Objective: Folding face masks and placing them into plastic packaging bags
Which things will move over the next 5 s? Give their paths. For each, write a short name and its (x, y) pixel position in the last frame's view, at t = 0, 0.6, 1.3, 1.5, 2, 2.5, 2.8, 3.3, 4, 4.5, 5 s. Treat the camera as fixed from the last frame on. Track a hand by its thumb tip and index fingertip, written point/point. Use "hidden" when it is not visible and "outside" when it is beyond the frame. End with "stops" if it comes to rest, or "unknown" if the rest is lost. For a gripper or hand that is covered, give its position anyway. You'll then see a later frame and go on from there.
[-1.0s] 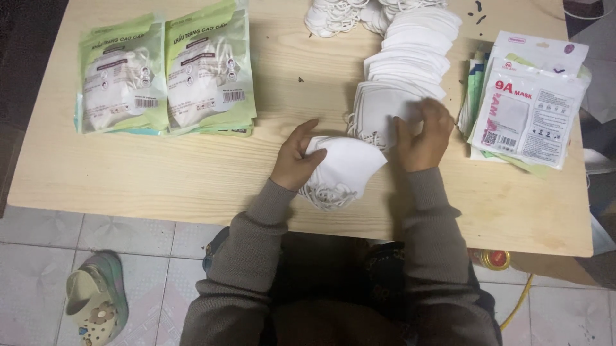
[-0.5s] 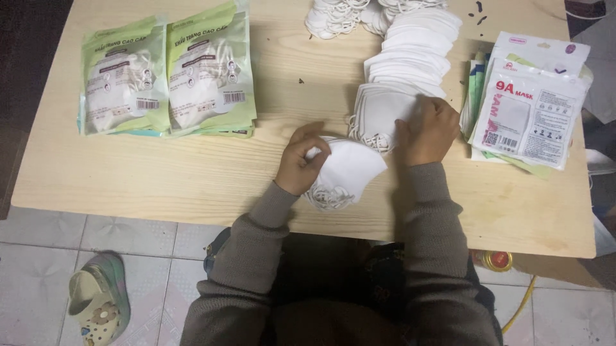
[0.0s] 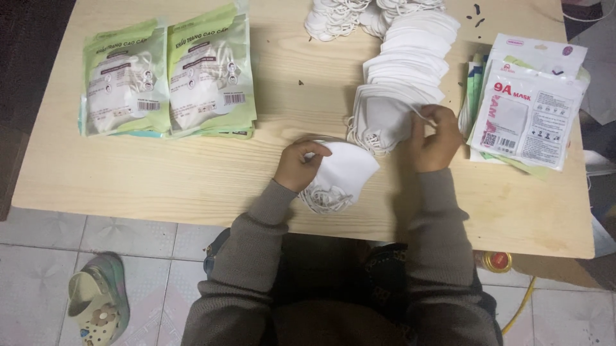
stack of white face masks: (339, 173) (337, 181) (346, 169) (344, 169) (391, 129) stops
white face mask: (393, 117) (343, 164) (302, 139) (299, 138) (306, 142) (330, 154) (325, 146) (327, 157) hidden hidden hidden
white face mask: hidden hidden hidden hidden hidden (398, 114) (406, 118) (345, 162) (339, 156) (331, 153) hidden
white face mask: hidden hidden hidden hidden hidden hidden hidden hidden (393, 118) (397, 126) (346, 163)
left hand: (321, 153)/(332, 152) (330, 146)/(330, 148) (265, 129)/(272, 122) (263, 127)/(271, 122) (272, 130)/(278, 125) (311, 144)/(322, 139) (309, 141)/(316, 137) (319, 143)/(330, 143) (318, 141)/(325, 139) (311, 140)/(319, 135) (318, 142)/(328, 138)
right hand: (414, 112)/(422, 115) (364, 143)/(370, 140) (332, 175)/(347, 132) (327, 177)/(338, 136) (387, 133)/(405, 105) (400, 117)/(413, 96) (406, 122)/(412, 115) (339, 152)/(345, 149) (399, 127)/(419, 102) (413, 118)/(421, 117) (359, 146)/(364, 138)

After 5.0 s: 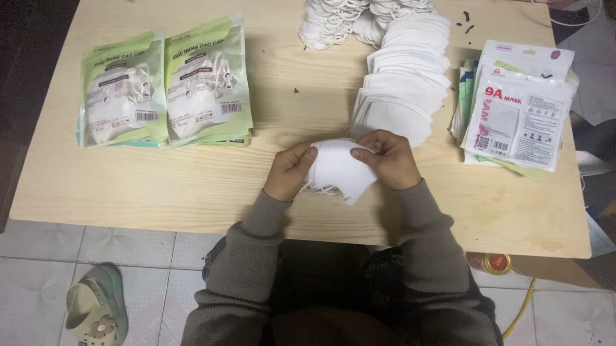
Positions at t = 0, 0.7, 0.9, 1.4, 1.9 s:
white face mask: (342, 168) (334, 160) (333, 160) (324, 155) hidden
white face mask: (393, 119) (393, 119) (388, 124) (375, 153) (350, 170)
left hand: (313, 148)/(323, 144) (310, 148)/(317, 142) (310, 147)/(317, 141) (305, 144)/(312, 137) (312, 146)/(321, 139)
right hand: (353, 151)/(359, 144) (394, 134)/(413, 109) (395, 130)/(411, 115) (384, 141)/(394, 131) (360, 153)/(366, 147)

